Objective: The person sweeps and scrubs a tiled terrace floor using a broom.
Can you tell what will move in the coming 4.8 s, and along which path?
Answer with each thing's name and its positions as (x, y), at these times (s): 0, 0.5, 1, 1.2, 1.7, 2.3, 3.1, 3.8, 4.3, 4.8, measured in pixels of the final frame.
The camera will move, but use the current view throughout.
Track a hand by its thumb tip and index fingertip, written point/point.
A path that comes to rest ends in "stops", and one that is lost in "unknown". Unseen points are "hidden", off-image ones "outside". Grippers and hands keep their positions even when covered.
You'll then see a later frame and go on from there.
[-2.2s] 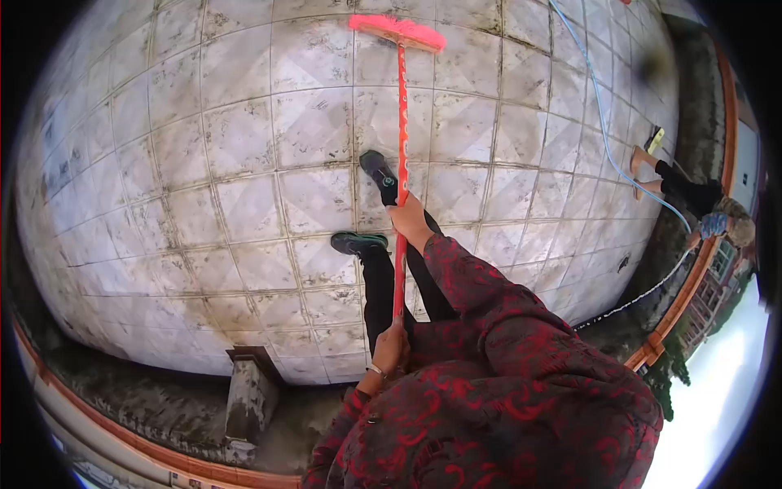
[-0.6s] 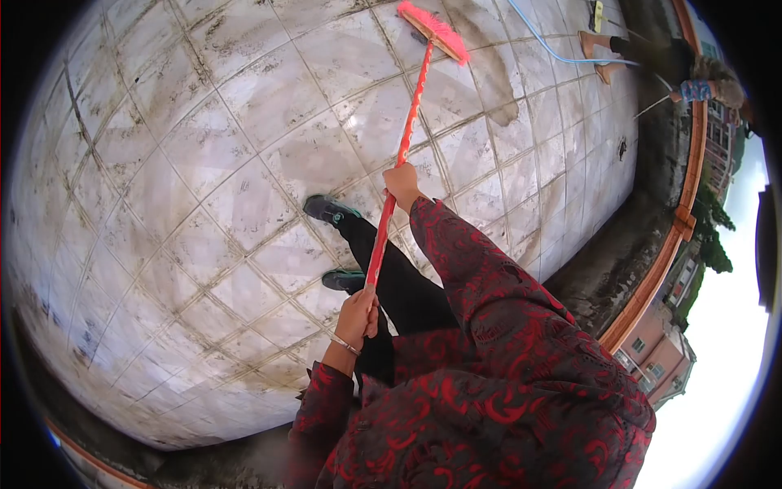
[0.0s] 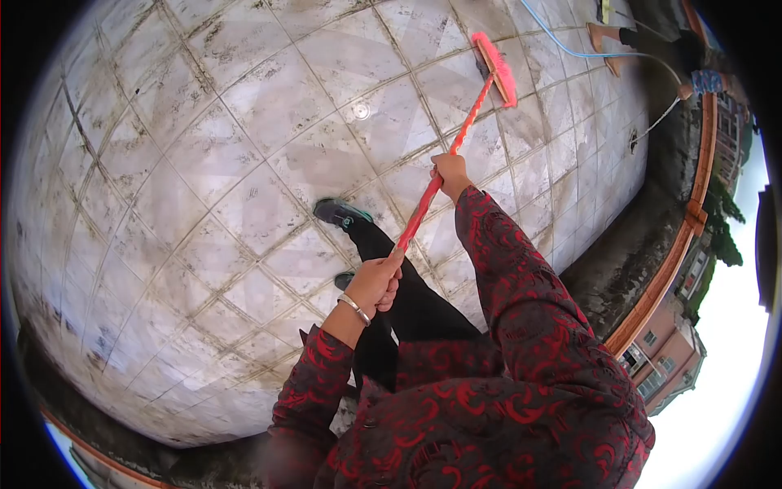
pink-bristled broom with red handle: (461, 134) (306, 111) (308, 157) (221, 207) (245, 223) (188, 315) (236, 272) (188, 252) (347, 50) (172, 118)
gray steel wool scrubber: (484, 67) hidden hidden hidden hidden hidden hidden hidden outside (163, 9)
left hand: (398, 249)/(395, 278) (351, 288)/(382, 308) (314, 318)/(334, 343) (292, 359)/(315, 377) (313, 370)/(333, 391) (285, 406)/(307, 419) (293, 408)/(313, 424) (259, 399)/(283, 420) (300, 222)/(307, 274) (194, 336)/(227, 375)
right hand: (434, 158)/(434, 161) (313, 162)/(322, 156) (318, 189)/(326, 189) (262, 251)/(268, 241) (279, 263)/(289, 255) (231, 338)/(233, 326) (264, 305)/(271, 302) (224, 309)/(230, 307) (318, 117)/(327, 123) (181, 215)/(194, 208)

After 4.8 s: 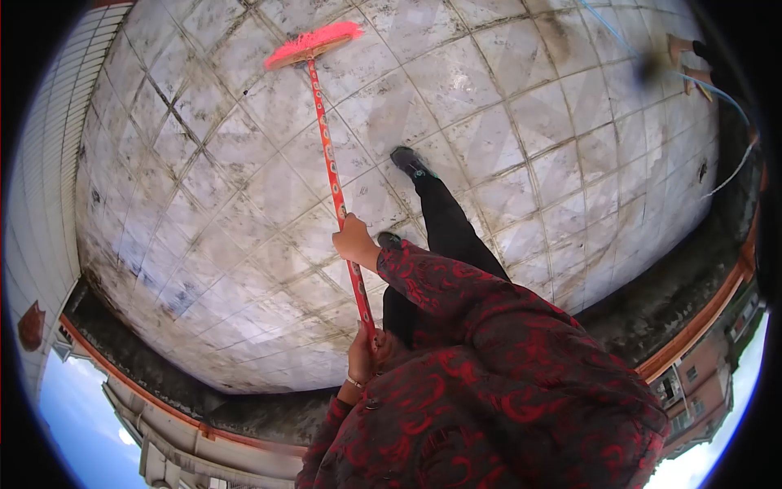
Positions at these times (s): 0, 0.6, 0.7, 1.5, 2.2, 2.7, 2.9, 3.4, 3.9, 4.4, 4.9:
pink-bristled broom with red handle: (331, 165) (517, 79) (517, 55) (490, 25) (328, 87) (305, 151) (261, 214) (291, 206) (251, 291) (271, 237) (296, 212)
gray steel wool scrubber: (301, 62) outside outside hidden hidden hidden hidden hidden hidden (213, 194) hidden
left hand: (358, 320)/(379, 344) (473, 184)/(469, 214) (468, 143)/(465, 173) (450, 121)/(451, 152) (390, 223)/(414, 244) (336, 292)/(348, 311) (327, 328)/(343, 340) (328, 330)/(342, 348) (321, 374)/(335, 385) (316, 354)/(330, 368) (343, 345)/(358, 362)
right hand: (338, 234)/(346, 228) (478, 109)/(482, 116) (480, 80)/(480, 87) (457, 58)/(462, 63) (348, 147)/(360, 143) (331, 185)/(341, 183) (297, 244)/(303, 237) (320, 226)/(329, 223) (288, 313)/(293, 306) (311, 264)/(315, 261) (319, 252)/(329, 246)

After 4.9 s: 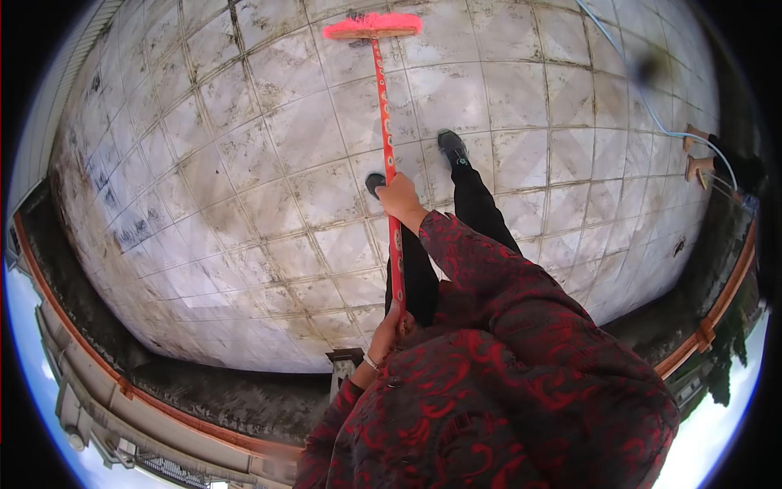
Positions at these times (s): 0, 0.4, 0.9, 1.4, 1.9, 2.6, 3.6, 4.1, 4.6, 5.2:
pink-bristled broom with red handle: (386, 128) (475, 111) (445, 101) (581, 155) (594, 117) (611, 189) (555, 21) (529, 10) outside outside
gray steel wool scrubber: hidden hidden hidden (610, 102) hidden hidden outside hidden hidden hidden
left hand: (392, 300)/(407, 324) (426, 259)/(430, 289) (434, 272)/(443, 302) (537, 236)/(525, 257) (550, 183)/(548, 204) (577, 223)/(571, 233) (543, 121)/(558, 138) (541, 137)/(556, 155) (494, 56)/(502, 70) (371, 57)/(391, 74)
right hand: (380, 187)/(390, 185) (444, 159)/(444, 166) (427, 158)/(433, 160) (542, 174)/(540, 179) (553, 128)/(551, 133) (576, 192)/(575, 196) (518, 50)/(517, 55) (503, 53)/(510, 60) (488, 27)/(492, 31) (372, 19)/(377, 20)

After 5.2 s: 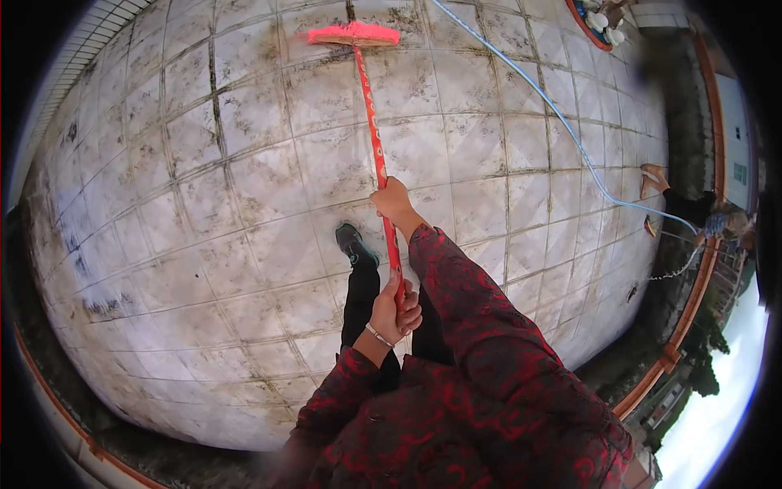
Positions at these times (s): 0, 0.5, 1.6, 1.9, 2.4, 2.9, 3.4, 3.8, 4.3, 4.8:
pink-bristled broom with red handle: (375, 137) (384, 174) (402, 64) (437, 74) (356, 94) (471, 117) (374, 106) (515, 123) (547, 97) (550, 147)
gray steel wool scrubber: hidden hidden hidden hidden hidden hidden hidden (523, 68) (569, 92) (578, 115)
left hand: (390, 271)/(408, 291) (348, 318)/(361, 339) (421, 175)/(438, 198) (455, 185)/(468, 210) (404, 228)/(430, 248) (431, 222)/(432, 251) (414, 242)/(434, 265) (478, 197)/(471, 224) (513, 133)/(504, 150) (504, 184)/(482, 202)
right hand: (378, 193)/(380, 190) (364, 239)/(372, 235) (392, 121)/(397, 120) (429, 133)/(434, 133) (369, 166)/(374, 162) (444, 172)/(448, 175) (382, 177)/(389, 172) (481, 162)/(485, 165) (515, 117)/(518, 121) (514, 164)/(514, 168)

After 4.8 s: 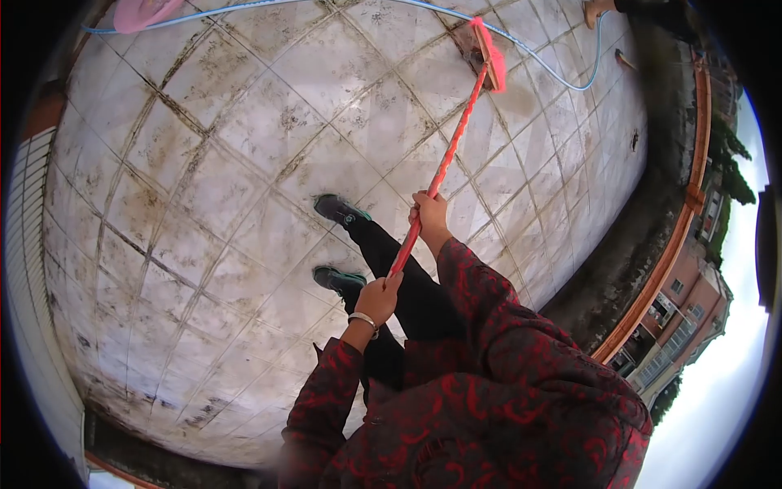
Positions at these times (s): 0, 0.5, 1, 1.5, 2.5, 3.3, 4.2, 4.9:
pink-bristled broom with red handle: (451, 149) (414, 130) (467, 132) (469, 140) (423, 94) (294, 160) (272, 144) (272, 129)
gray steel wool scrubber: (478, 60) (469, 16) (469, 16) (455, 0) outside (205, 26) hidden (226, 24)
left hand: (400, 274)/(390, 295) (386, 271)/(387, 297) (422, 254)/(417, 280) (426, 299)/(423, 322) (417, 239)/(421, 268) (373, 327)/(395, 343) (363, 317)/(386, 334) (337, 266)/(363, 289)
right hand: (415, 196)/(419, 196) (390, 189)/(395, 188) (432, 183)/(436, 184) (432, 213)/(437, 211) (409, 159)/(412, 157) (331, 246)/(339, 236) (303, 223)/(311, 214) (300, 183)/(307, 176)

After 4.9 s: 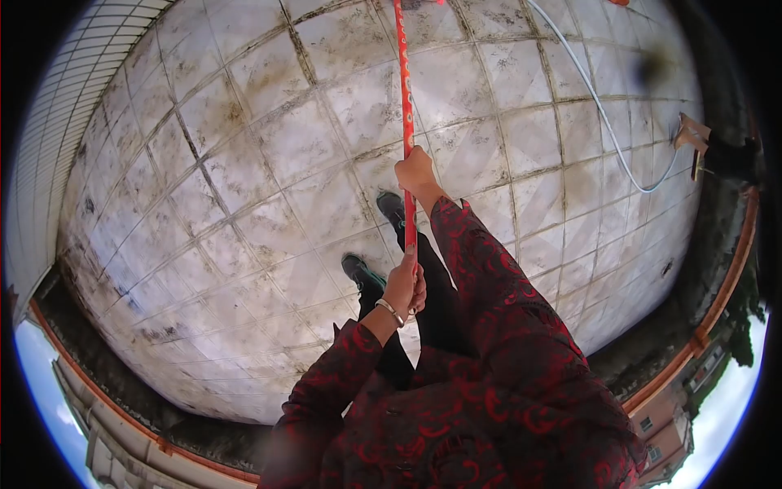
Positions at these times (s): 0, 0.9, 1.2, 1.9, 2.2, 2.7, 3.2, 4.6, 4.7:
pink-bristled broom with red handle: (407, 108) (335, 131) (368, 131) (218, 142) (258, 176) (223, 173) (255, 181) (261, 230) (248, 251)
gray steel wool scrubber: (411, 4) (266, 5) (212, 31) (176, 73) (173, 95) (178, 106) (184, 116) hidden hidden
left hand: (408, 246)/(419, 277) (381, 270)/(404, 293) (402, 288)/(418, 312) (266, 238)/(286, 258) (299, 295)/(312, 316) (274, 290)/(292, 308) (293, 303)/(307, 321) (305, 349)/(312, 368) (303, 361)/(312, 379)
right hand: (402, 165)/(408, 163) (357, 192)/(361, 183) (381, 205)/(388, 199) (251, 170)/(259, 164) (294, 227)/(300, 222) (253, 223)/(259, 217) (282, 242)/(290, 236) (290, 292)/(299, 287) (284, 308)/(291, 299)

